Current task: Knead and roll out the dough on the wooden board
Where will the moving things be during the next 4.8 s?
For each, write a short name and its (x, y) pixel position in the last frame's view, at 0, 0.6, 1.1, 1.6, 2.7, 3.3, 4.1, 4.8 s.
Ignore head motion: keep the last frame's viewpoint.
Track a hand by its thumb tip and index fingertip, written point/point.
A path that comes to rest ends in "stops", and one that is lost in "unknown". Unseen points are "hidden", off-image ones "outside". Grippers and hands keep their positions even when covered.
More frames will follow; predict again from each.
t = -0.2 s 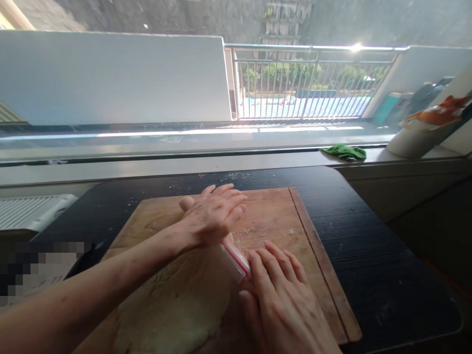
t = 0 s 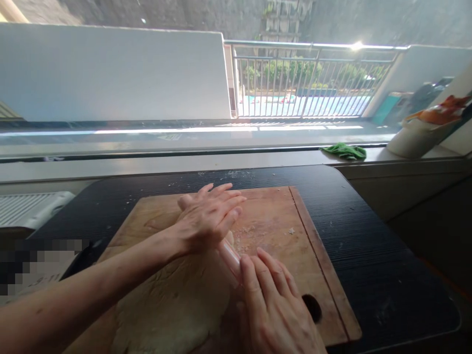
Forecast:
wooden rolling pin with label: (227, 252) (232, 250) (237, 245) (242, 240) (239, 252) (228, 269) (234, 240) (238, 234)
left hand: (239, 209)/(246, 200) (248, 206)/(251, 193) (257, 200)/(257, 187) (262, 195)/(259, 183) (252, 204)/(254, 193) (245, 221)/(246, 202) (267, 195)/(265, 185) (255, 193)/(253, 182)
right hand: (251, 295)/(243, 262) (259, 292)/(252, 262) (262, 288)/(256, 258) (267, 281)/(263, 251) (276, 291)/(264, 263) (254, 322)/(252, 277) (236, 337)/(232, 279) (253, 266)/(259, 235)

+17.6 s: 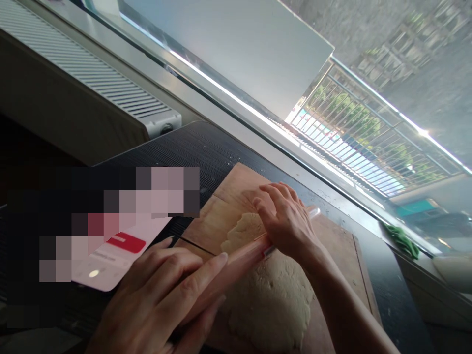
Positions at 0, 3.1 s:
right hand: (257, 197)/(258, 186) (289, 214)/(283, 201)

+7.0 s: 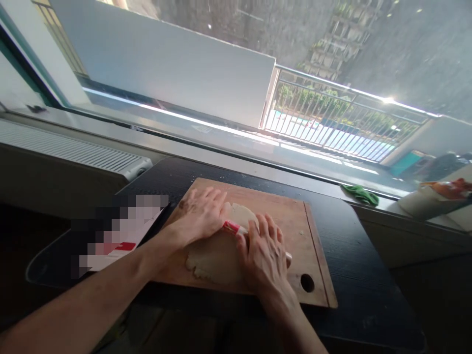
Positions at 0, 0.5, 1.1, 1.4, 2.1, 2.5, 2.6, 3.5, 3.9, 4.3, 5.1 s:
wooden rolling pin with label: (231, 228) (231, 227) (227, 233) (234, 224) (234, 227) (238, 222) (230, 231) (232, 228) (234, 224) (228, 233) (228, 239)
left hand: (227, 206)/(226, 195) (224, 208)/(226, 198) (224, 213)/(228, 203) (233, 201)/(234, 196) (228, 208)/(229, 200) (236, 202)/(234, 190) (226, 215)/(230, 201) (230, 212)/(230, 200) (231, 208)/(230, 195) (226, 222)/(226, 203) (224, 229)/(223, 208)
right hand: (244, 237)/(250, 221) (244, 230)/(249, 215) (248, 235)/(250, 222) (254, 215)/(255, 210) (257, 220)/(256, 212) (258, 219)/(260, 213) (252, 234)/(253, 224) (253, 226)/(258, 216) (254, 220)/(257, 215) (249, 237)/(255, 221) (249, 250)/(256, 227)

